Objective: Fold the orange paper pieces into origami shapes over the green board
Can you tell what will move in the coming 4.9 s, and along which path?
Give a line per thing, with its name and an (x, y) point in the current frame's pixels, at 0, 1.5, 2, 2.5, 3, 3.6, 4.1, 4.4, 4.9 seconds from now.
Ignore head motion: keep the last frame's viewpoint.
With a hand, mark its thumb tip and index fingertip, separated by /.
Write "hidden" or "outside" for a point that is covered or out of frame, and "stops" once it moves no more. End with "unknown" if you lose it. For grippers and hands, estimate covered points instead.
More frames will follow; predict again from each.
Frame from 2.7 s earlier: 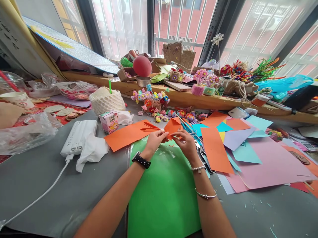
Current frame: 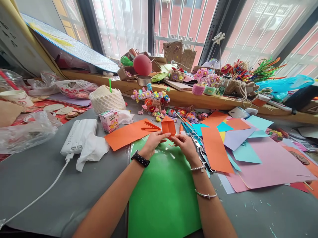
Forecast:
small folded orange paper: (168, 128) (169, 129) (170, 133) (169, 135) (170, 135) (169, 136) (169, 138) stops
left hand: (172, 134)/(172, 134) (175, 138)/(174, 137) (173, 135)/(170, 133) (167, 132)/(164, 132) (167, 134)/(167, 131) (165, 135)/(167, 133) (168, 132)/(168, 134) (169, 136)/(168, 135) (169, 137)/(169, 137)
right hand: (171, 138)/(171, 141) (178, 133)/(175, 139) (177, 134)/(176, 138) (176, 135)/(175, 137) (178, 135)/(176, 134) (180, 136)/(176, 134) (179, 138)/(175, 135) (177, 137)/(174, 135) (174, 137)/(172, 137)

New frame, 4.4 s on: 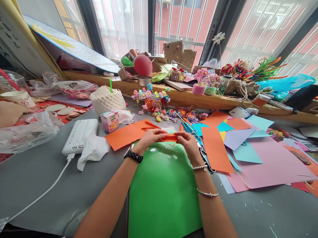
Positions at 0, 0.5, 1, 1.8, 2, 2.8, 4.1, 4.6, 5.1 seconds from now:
small folded orange paper: (169, 138) (169, 140) (169, 140) (169, 142) (169, 142) (169, 142) (170, 143) (166, 129) (166, 129)
right hand: (177, 137)/(174, 135) (174, 136)/(172, 137) (173, 137)/(172, 137) (171, 138)/(171, 138) (172, 137)/(172, 139) (172, 137)/(172, 139) (174, 135)/(175, 140) (169, 138)/(169, 139) (174, 134)/(172, 134)

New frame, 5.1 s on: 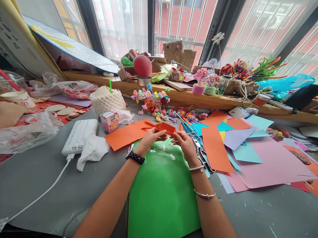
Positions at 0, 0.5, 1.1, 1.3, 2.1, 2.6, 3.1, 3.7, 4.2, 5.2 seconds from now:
small folded orange paper: (165, 129) (167, 132) (168, 133) (168, 133) (169, 136) (168, 137) (167, 138) (164, 138) (167, 138) (169, 142)
left hand: (168, 131)/(166, 131) (168, 132)/(165, 126) (167, 132)/(166, 129) (166, 134)/(167, 130) (167, 133)/(167, 134) (169, 137)/(168, 134) (168, 136)/(168, 136) (166, 131)/(162, 127) (170, 136)/(169, 137) (174, 142)/(170, 145)
right hand: (174, 134)/(172, 134) (176, 133)/(175, 136) (176, 134)/(175, 134) (176, 136)/(175, 131) (178, 137)/(174, 134) (173, 135)/(172, 137) (173, 136)/(172, 137) (167, 140)/(168, 143) (170, 136)/(171, 143) (172, 135)/(172, 140)

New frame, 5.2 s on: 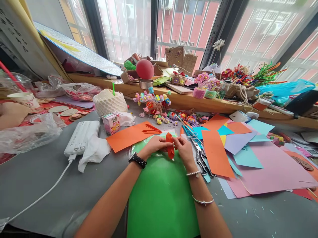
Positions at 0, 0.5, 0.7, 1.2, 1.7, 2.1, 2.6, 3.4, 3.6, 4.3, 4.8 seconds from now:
small folded orange paper: (170, 145) (167, 141) (168, 141) (171, 135) (169, 140) (171, 140) (169, 138) (170, 141) stops
left hand: (174, 145)/(171, 148) (171, 139)/(170, 142) (171, 139)/(169, 142) (173, 143)/(172, 141) (170, 142)/(173, 141) (169, 139)/(170, 139) stops
right hand: (173, 138)/(172, 143) (170, 141)/(170, 145) (170, 141)/(171, 144) (173, 138)/(174, 139) (174, 140)/(173, 137) (173, 142)/(174, 134) (172, 142)/(173, 135) stops

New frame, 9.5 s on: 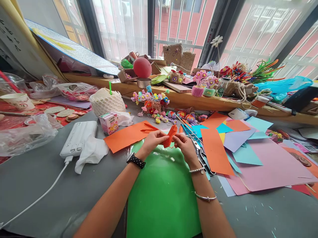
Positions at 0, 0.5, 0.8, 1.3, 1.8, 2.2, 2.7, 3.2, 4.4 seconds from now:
small folded orange paper: (171, 136) (172, 137) (172, 137) (172, 139) (171, 143) (170, 143) (167, 136) (166, 138) (170, 144)
left hand: (171, 137)/(168, 138) (173, 140)/(170, 139) (174, 143)/(170, 135) (174, 146)/(171, 138) (174, 143)/(170, 148) (175, 144)/(171, 148) (171, 136)/(168, 139) (171, 139)/(168, 141) (174, 144)/(170, 149)
right hand: (173, 137)/(171, 137) (173, 137)/(173, 140) (172, 138)/(173, 141) (175, 135)/(176, 142) (173, 136)/(173, 142) (172, 136)/(172, 141) (170, 138)/(170, 142) (169, 141)/(168, 144) (173, 139)/(171, 140)

